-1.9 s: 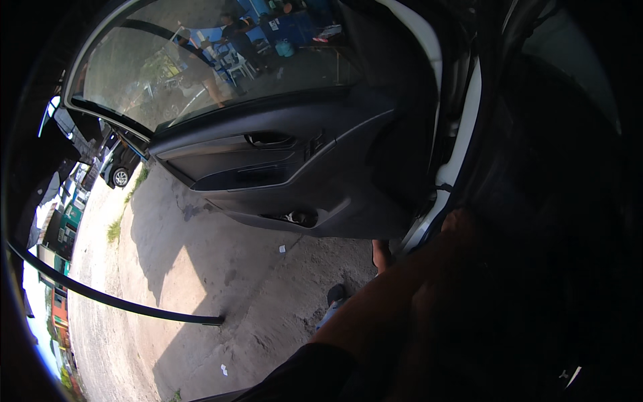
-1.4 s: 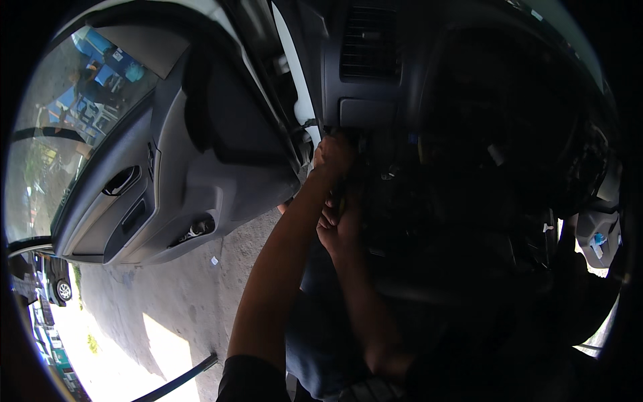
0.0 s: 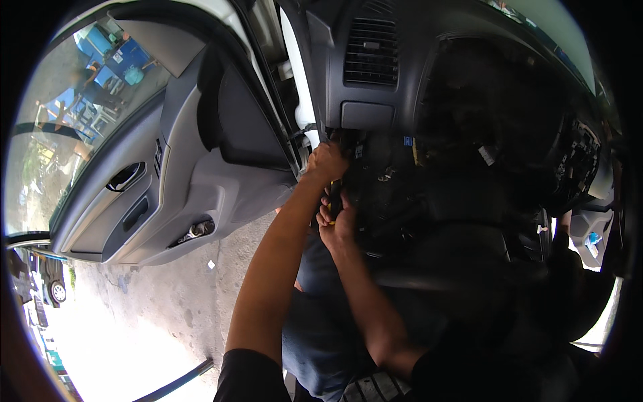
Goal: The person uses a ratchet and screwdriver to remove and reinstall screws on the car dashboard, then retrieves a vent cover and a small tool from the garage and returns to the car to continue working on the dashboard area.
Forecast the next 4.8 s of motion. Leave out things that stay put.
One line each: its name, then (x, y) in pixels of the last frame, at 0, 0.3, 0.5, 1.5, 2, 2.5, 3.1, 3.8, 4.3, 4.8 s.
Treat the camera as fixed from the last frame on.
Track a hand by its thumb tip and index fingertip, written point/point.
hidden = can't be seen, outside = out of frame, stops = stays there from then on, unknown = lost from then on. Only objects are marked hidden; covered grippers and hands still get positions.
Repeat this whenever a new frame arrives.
yellow-handled screwdriver: (332, 213) (351, 204) hidden hidden hidden hidden hidden hidden hidden hidden
white wiring connector with cable: (486, 155) (486, 155) (486, 155) (486, 155) (486, 155) (488, 141) (490, 128) (512, 110) (528, 87) (533, 88)
left hand: (349, 151)/(339, 142) (330, 173)/(322, 160) (312, 187)/(304, 174) (228, 258)/(225, 247) (222, 262)/(222, 250) (235, 249)/(232, 240) (228, 256)/(224, 245) stops
right hand: (344, 191)/(330, 191) (354, 204)/(350, 204) (328, 200)/(328, 198) (300, 251)/(299, 231) (304, 270)/(302, 247) (511, 113)/(488, 110) (473, 52)/(458, 44) (475, 41)/(473, 40) (483, 38)/(481, 39) (486, 39)/(488, 44)

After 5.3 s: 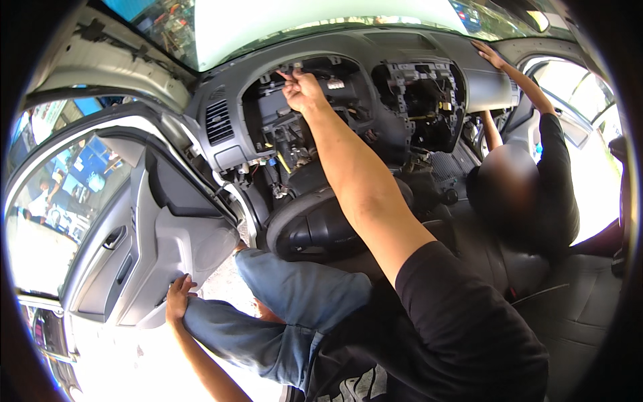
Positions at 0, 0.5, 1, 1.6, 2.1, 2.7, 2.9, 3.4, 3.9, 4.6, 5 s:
white wiring connector with cable: (336, 83) (339, 100) (340, 99) (342, 97) (342, 97) (342, 97) (342, 97) (342, 97) hidden hidden hidden
left hand: (188, 277)/(189, 276) (185, 275)/(188, 277) (181, 292)/(181, 292) (184, 292)/(183, 291) (249, 309)/(233, 304) (260, 309)/(250, 306) (260, 310)/(252, 307) (252, 324)/(250, 326) (254, 342)/(254, 342) (268, 385)/(273, 386) (214, 393)/(217, 395)
right hand: (295, 68)/(292, 71) (295, 70)/(286, 73) (313, 106)/(318, 113) (343, 144)/(350, 146) (337, 147)/(343, 157) (254, 286)/(240, 270) (261, 284)/(244, 263) (261, 295)/(251, 280) (265, 312)/(260, 303) (201, 313)/(205, 308) (189, 323)/(193, 318)

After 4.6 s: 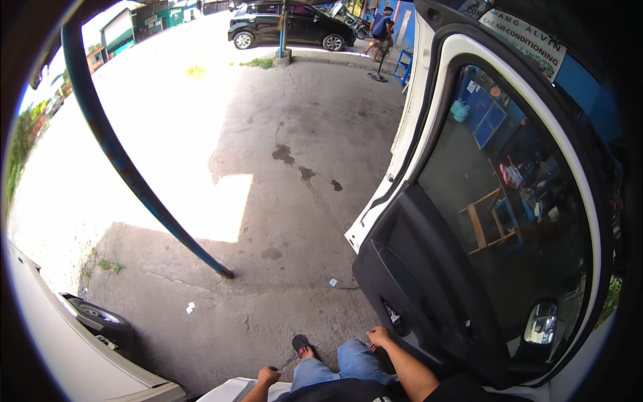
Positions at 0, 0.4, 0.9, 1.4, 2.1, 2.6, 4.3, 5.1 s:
left hand: (281, 373)/(277, 370) (275, 321)/(270, 317) (255, 304)/(255, 305) (230, 227)/(231, 230) (284, 168)/(284, 171) (303, 142)/(302, 144) (446, 109)/(443, 111) (438, 98)/(437, 100)
right hand: (365, 334)/(367, 334) (352, 308)/(357, 310) (331, 254)/(336, 259) (324, 231)/(326, 239) (346, 173)/(347, 181) (388, 159)/(387, 163) (472, 147)/(471, 148) (466, 113)/(466, 115)

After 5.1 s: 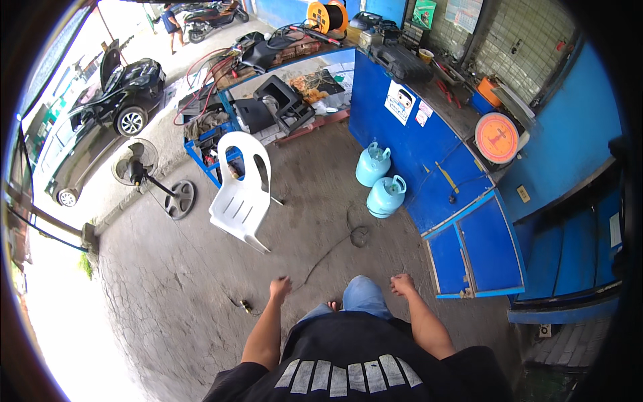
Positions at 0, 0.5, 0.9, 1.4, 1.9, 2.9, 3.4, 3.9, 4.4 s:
black plastic dashboard bezel: (367, 21) (367, 21) (367, 21) (367, 21) (367, 21) (367, 21) (366, 27) (365, 23) (353, 28)
left hand: (289, 279)/(289, 280) (306, 199)/(306, 203) (293, 157)/(293, 161) (283, 139)/(283, 143) (291, 142)/(290, 147) (378, 24)/(385, 22) (374, 29)/(380, 29) (370, 23)/(379, 23) (359, 31)/(364, 34)
right hand: (391, 279)/(391, 282) (399, 210)/(399, 215) (363, 179)/(365, 187) (328, 156)/(331, 162) (351, 142)/(353, 149) (359, 52)/(361, 56) (360, 40)/(361, 46) stops

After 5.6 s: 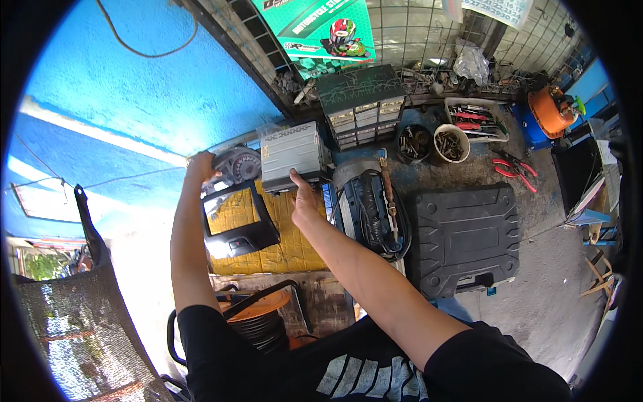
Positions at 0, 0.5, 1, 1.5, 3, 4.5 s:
instrument gauge cluster: (233, 168) (189, 142) (84, 136) hidden (567, 348) hidden
grey metal car stereo unit: (292, 157) (275, 159) (249, 236) (550, 381) outside hidden
left hand: (218, 176)/(211, 162) (158, 153)/(155, 141) (50, 160)/(37, 150) unknown
right hand: (290, 170)/(304, 179) (275, 170)/(280, 172) (252, 236)/(247, 224) (548, 350)/(536, 329) outside unknown

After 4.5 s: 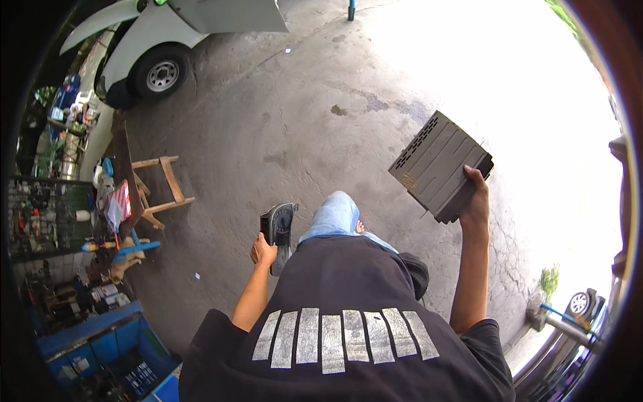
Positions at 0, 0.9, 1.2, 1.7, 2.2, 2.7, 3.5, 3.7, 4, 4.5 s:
instrument gauge cluster: (279, 231) (302, 69) (313, 59) hidden hidden hidden (272, 8) (262, 3) outside outside
grey metal car stereo unit: (440, 167) outside outside outside outside outside outside outside outside outside
left hand: (274, 247)/(261, 237) (305, 81)/(287, 78) (317, 67)/(300, 69) (305, 46)/(291, 53) (292, 19)/(282, 28) (279, 14)/(273, 23) (278, 3)/(275, 12) outside/(264, 7) outside/(251, 1) outside
right hand: (468, 169)/(457, 167) outside outside outside outside outside outside outside outside outside

